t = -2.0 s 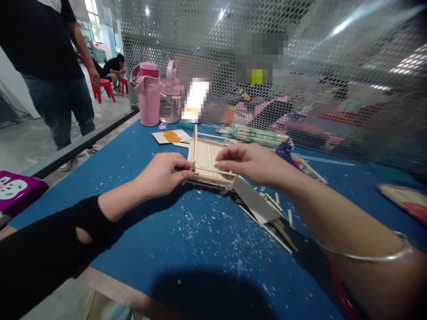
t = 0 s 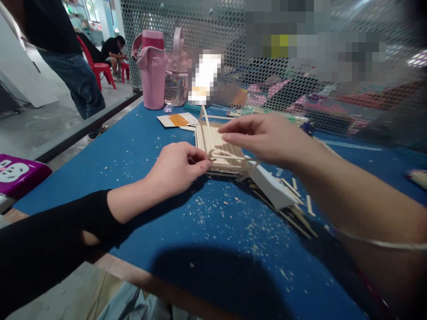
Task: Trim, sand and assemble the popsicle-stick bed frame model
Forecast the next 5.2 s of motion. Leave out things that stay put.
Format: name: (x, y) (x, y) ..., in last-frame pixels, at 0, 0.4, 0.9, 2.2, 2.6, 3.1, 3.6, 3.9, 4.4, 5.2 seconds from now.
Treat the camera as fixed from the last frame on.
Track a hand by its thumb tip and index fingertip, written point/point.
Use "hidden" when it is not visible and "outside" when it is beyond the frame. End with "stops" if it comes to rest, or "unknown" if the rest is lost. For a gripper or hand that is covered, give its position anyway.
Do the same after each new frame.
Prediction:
short wooden stick piece: (210, 156) (218, 169) (216, 170) (209, 166) (201, 166) (198, 160) (200, 159) (202, 158) stops
left hand: (209, 162)/(209, 166) (218, 177)/(215, 181) (211, 181)/(214, 178) (210, 175)/(207, 178) (202, 173)/(201, 175) (199, 168)/(198, 172) (199, 167)/(200, 170) (200, 168)/(201, 171) stops
right hand: (221, 142)/(219, 141) (222, 176)/(222, 174) (219, 173)/(225, 177) (245, 155)/(238, 152) (222, 156)/(224, 156) (203, 173)/(215, 169) (214, 174)/(212, 172) (209, 172)/(206, 172) (206, 170)/(211, 168) (206, 160)/(208, 158)

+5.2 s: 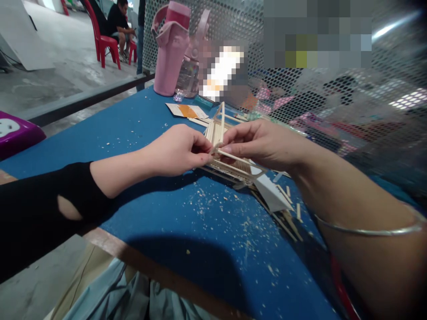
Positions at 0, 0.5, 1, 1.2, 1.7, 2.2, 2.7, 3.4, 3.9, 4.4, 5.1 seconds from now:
short wooden stick piece: (215, 150) (214, 152) (214, 154) (215, 153) (215, 153) (216, 151) (217, 150) (218, 152) stops
left hand: (208, 160)/(211, 164) (208, 158)/(211, 163) (209, 158)/(209, 164) (210, 158)/(212, 158) (215, 162)/(216, 158) (219, 157)/(220, 147) (220, 156)/(216, 143) (218, 159)/(215, 144) (225, 163)/(220, 148) (224, 163)/(220, 147) (220, 160)/(217, 147)
right hand: (219, 152)/(217, 151) (219, 161)/(215, 153) (216, 158)/(214, 154) (218, 155)/(218, 151) (220, 157)/(221, 152) (220, 158)/(225, 143) (224, 159)/(230, 141) (230, 154)/(241, 137) (231, 160)/(241, 146) (229, 158)/(236, 149) (230, 155)/(230, 154)

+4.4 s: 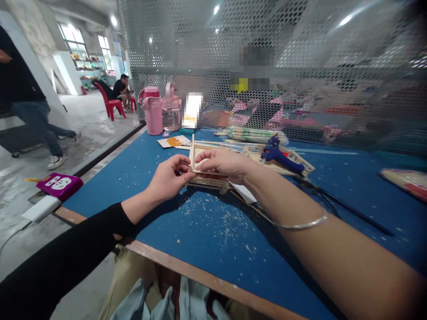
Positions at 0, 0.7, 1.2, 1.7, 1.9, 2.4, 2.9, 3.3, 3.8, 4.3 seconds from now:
short wooden stick piece: (193, 170) (192, 169) (192, 169) (193, 173) (194, 172) (192, 172) (189, 178) (190, 181) (190, 182) (190, 178)
left hand: (196, 175)/(191, 165) (194, 173)/(189, 165) (195, 173)/(189, 165) (192, 178)/(191, 178) (194, 176)/(193, 177) (193, 175)/(193, 179) (188, 181)/(188, 185) stops
right hand: (195, 171)/(197, 164) (196, 169)/(196, 168) (195, 178)/(198, 177) (196, 177)/(202, 181) (196, 177)/(202, 181) (206, 161)/(207, 154) (216, 175)/(212, 173) (200, 185)/(193, 182) (199, 184)/(191, 181) (218, 162)/(214, 166)

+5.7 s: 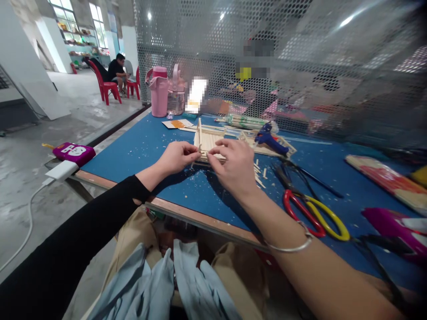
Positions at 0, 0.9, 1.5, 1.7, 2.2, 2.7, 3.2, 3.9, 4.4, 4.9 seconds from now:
red and yellow scissors: (302, 201) (302, 201) (302, 201) (302, 201) (302, 201) (302, 201) (302, 201) (302, 201) (302, 201) (339, 197)
short wooden stick piece: (201, 154) (201, 153) (202, 153) (202, 153) (201, 153) (201, 152) (200, 151) (228, 154) (236, 159) (240, 158)
left hand: (200, 155)/(199, 158) (201, 155)/(201, 159) (201, 155)/(200, 159) (201, 155)/(201, 158) (201, 155)/(200, 159) (200, 155)/(201, 157) (198, 151)/(199, 155) (193, 142)/(188, 134) (236, 161)/(236, 172) (250, 156)/(243, 170)
right hand: (210, 153)/(208, 157) (206, 153)/(205, 157) (206, 154)/(205, 159) (209, 151)/(208, 155) (216, 145)/(215, 148) (216, 140)/(213, 145) (204, 151)/(198, 152) (230, 152)/(227, 156) (272, 160)/(271, 164) (318, 194)/(314, 178)

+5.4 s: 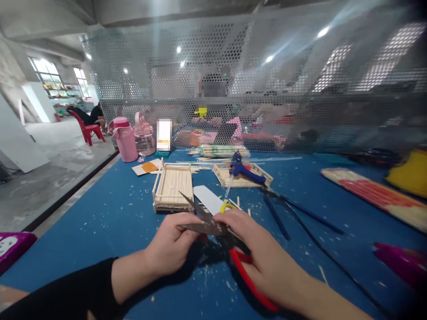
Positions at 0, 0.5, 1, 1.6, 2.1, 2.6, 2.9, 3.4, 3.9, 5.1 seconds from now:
red and yellow scissors: (228, 238) (227, 246) (229, 251) (232, 255) (236, 237) (305, 263) (320, 266) stops
white sandpaper strip: (209, 199) (209, 199) (209, 199) (209, 199) (209, 199) (209, 199) (208, 203) (211, 194) (194, 200) (193, 201)
left hand: (205, 223)/(210, 239) (201, 230)/(211, 243) (196, 232)/(210, 248) (201, 230)/(204, 250) (205, 225)/(209, 237) (200, 221)/(206, 238) (201, 222)/(205, 234) (212, 201)/(216, 216) (207, 210)/(209, 227) (213, 218)/(209, 237)
right hand: (235, 247)/(209, 224) (235, 257)/(205, 223) (235, 255)/(210, 232) (236, 256)/(212, 240) (227, 233)/(222, 212) (295, 256)/(294, 250) (213, 211)/(221, 208) (223, 207)/(207, 186) (219, 219)/(197, 197) (223, 224)/(200, 196)

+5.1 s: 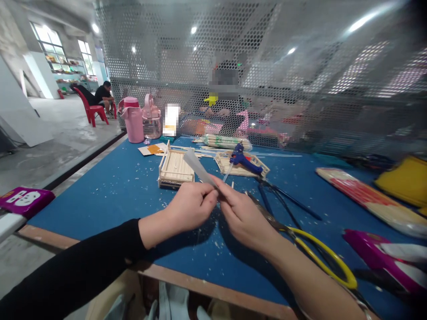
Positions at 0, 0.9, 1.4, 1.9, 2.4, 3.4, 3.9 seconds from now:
white sandpaper strip: (200, 170) (200, 169) (234, 176) (240, 186) (243, 251) (239, 256) (237, 256)
short wooden stick piece: hidden hidden (210, 178) (211, 182) (216, 185) (213, 195) (216, 191)
left hand: (213, 192)/(208, 206) (210, 189)/(204, 202) (210, 179)/(217, 184) (211, 184)/(216, 185) (209, 188)/(220, 186) (221, 192)/(214, 199) (223, 191)/(219, 198)
right hand: (221, 198)/(203, 174) (220, 202)/(203, 173) (263, 188)/(253, 185) (273, 179)/(258, 178) (211, 186)/(215, 197) (214, 194)/(208, 190) (216, 191)/(216, 195)

